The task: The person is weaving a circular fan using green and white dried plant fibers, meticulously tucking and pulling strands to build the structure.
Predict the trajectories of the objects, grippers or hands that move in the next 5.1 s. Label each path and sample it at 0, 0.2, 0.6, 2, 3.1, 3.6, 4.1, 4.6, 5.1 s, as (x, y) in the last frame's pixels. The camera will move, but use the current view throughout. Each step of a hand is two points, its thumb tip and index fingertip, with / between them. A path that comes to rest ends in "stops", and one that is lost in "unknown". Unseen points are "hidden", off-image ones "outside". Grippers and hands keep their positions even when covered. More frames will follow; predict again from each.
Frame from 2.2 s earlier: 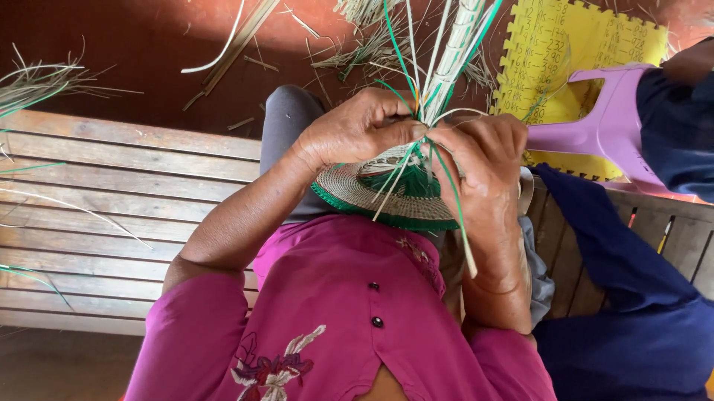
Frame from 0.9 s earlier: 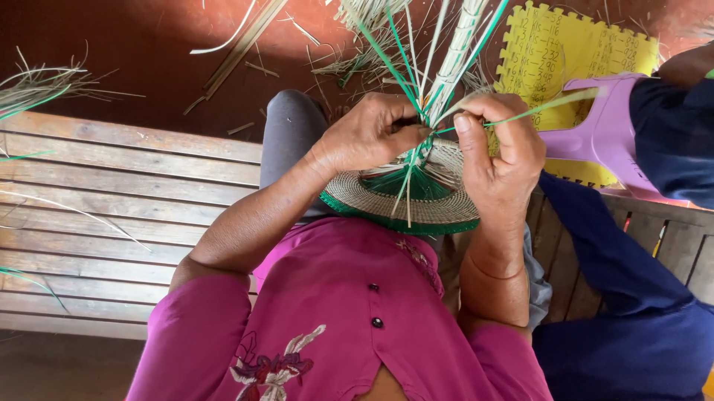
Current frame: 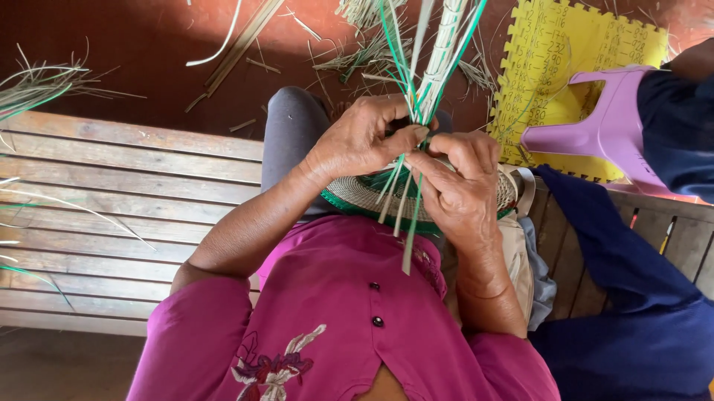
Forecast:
green and white woven fan: (408, 169) (409, 170) (415, 174) (424, 166) (429, 167) (433, 171) (435, 174) (435, 160) (434, 174)
left hand: (419, 130)/(408, 138) (418, 132)/(407, 138) (429, 138)/(416, 140) (433, 113)/(414, 127) (432, 124)/(462, 88) (438, 123)/(464, 102) (449, 126)/(480, 101) (446, 129)/(474, 111) (455, 124)/(438, 137)
right hand: (420, 158)/(405, 154) (422, 152)/(418, 141) (433, 119)/(420, 128) (543, 363)/(517, 333) (460, 99)/(467, 104) (479, 129)/(474, 127) (467, 123)/(470, 127) (413, 180)/(417, 183) (468, 147)/(443, 145)

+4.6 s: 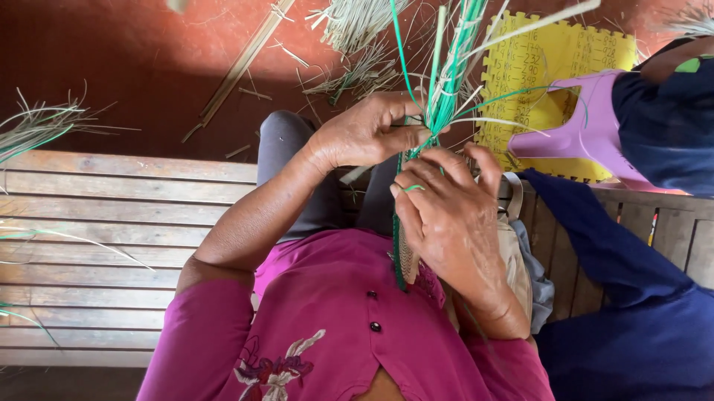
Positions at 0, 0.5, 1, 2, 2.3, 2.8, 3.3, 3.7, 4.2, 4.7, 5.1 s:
green and white woven fan: (413, 163) (414, 176) (412, 176) (398, 148) (398, 164) (421, 169) (424, 163) (407, 176) (402, 169) (398, 168) (390, 167)
left hand: (423, 135)/(446, 117) (429, 129)/(415, 142) (417, 128)/(438, 108) (412, 77)/(433, 71) (413, 96)/(438, 82) (445, 116)/(473, 89) (438, 105)/(466, 94) (432, 126)/(459, 104) (432, 111)/(447, 106) (436, 111)/(419, 117) (431, 112)/(407, 120)
right hand: (392, 181)/(397, 183) (443, 149)/(418, 148) (423, 140)/(434, 130) (456, 95)/(456, 80) (452, 105)/(450, 71) (467, 114)/(468, 97) (501, 115)/(504, 116) (455, 96)/(456, 99) (468, 125)/(482, 102) (430, 146)/(423, 146) (395, 159)/(393, 145)

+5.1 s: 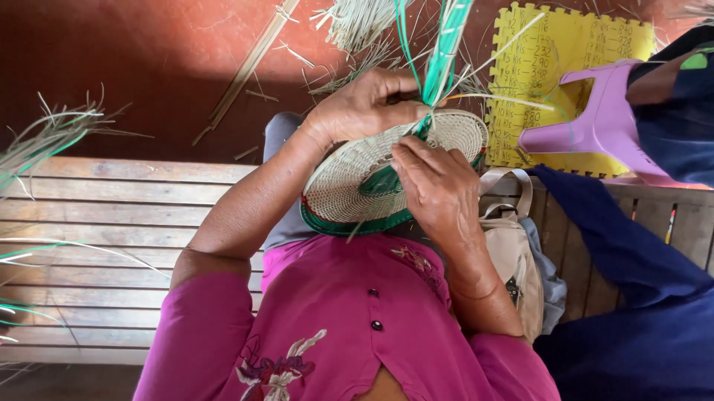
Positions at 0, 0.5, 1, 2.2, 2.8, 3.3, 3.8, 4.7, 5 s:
green and white woven fan: (390, 167) (396, 168) (401, 166) (398, 173) (393, 172) (397, 169) (394, 181) stops
left hand: (430, 110)/(406, 119) (412, 108)/(391, 118) (408, 112)/(422, 101) (408, 117)/(412, 122) (404, 114)/(406, 117) (401, 123)/(396, 122) (389, 128)/(401, 124) (392, 136)/(371, 144) (384, 139)/(395, 128)
right hand: (395, 159)/(393, 145) (403, 129)/(407, 117) (440, 102)/(420, 96) (425, 117)/(412, 118) (417, 136)/(412, 125) (417, 122)/(419, 112) (433, 175)/(431, 158) (405, 134)/(402, 121) (408, 126)/(415, 123)

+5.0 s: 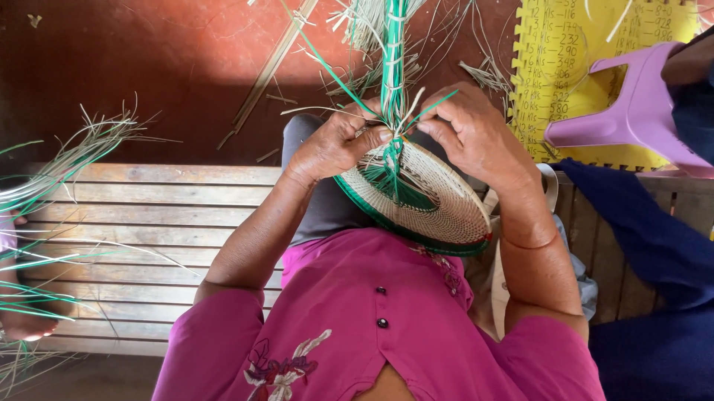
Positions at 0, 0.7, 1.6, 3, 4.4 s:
green and white woven fan: (406, 180) (405, 178) (391, 167) (404, 182) (408, 179)
left hand: (393, 137)/(404, 125) (403, 120)/(410, 123) (403, 117)/(395, 132) (394, 128)/(388, 133) (409, 125)/(399, 127)
right hand: (418, 123)/(424, 120) (455, 98)/(447, 97) (384, 187)/(384, 186) (420, 136)/(414, 139) (413, 119)/(401, 117)

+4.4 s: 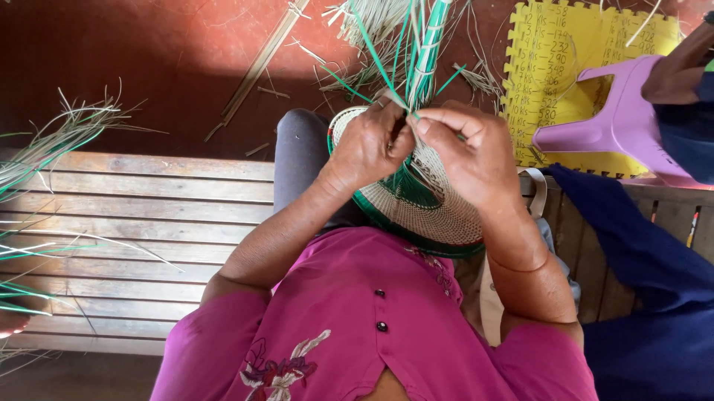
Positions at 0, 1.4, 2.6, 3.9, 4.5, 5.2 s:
green and white woven fan: (411, 180) (390, 178) (317, 208) (360, 347) (344, 319) (362, 219)
left hand: (413, 126)/(402, 127) (402, 123)/(405, 121) (256, 174)/(270, 158) (371, 344)/(404, 312) (353, 322)/(398, 277) (371, 177)/(376, 179)
right hand: (422, 120)/(409, 117) (395, 161)/(386, 163) (702, 400)/(675, 383) (374, 342)/(371, 327) (402, 285)/(411, 253) (390, 178)/(388, 164)

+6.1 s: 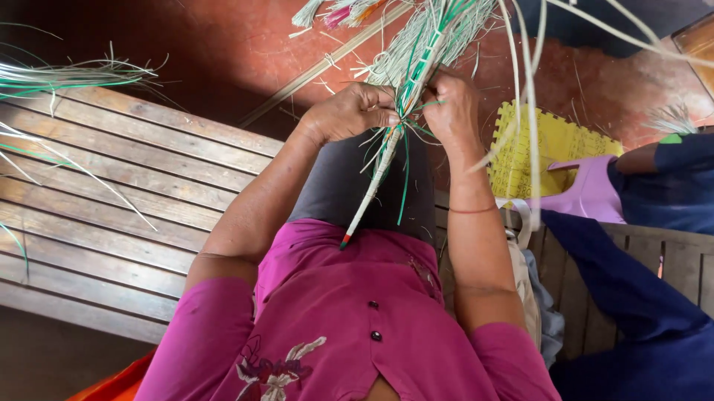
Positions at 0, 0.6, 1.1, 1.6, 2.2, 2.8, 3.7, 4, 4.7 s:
green and white woven fan: (388, 150) (368, 139) (372, 142) (368, 145) (375, 142) (372, 147) (370, 151) (374, 149) (380, 149)
left hand: (400, 119)/(389, 122) (373, 102)/(365, 97) (377, 109)/(373, 108) (379, 105)/(364, 105) (389, 104)/(383, 113) (391, 105)/(384, 112) (391, 105)/(394, 109) (397, 109)/(404, 102) (398, 106)/(373, 117)
right hand: (429, 91)/(428, 100) (390, 106)/(376, 95) (392, 111)/(378, 105) (393, 107)/(381, 100) (415, 99)/(407, 90) (396, 107)/(398, 101) (400, 137)/(400, 128) (407, 110)/(403, 113) (440, 95)/(431, 87)

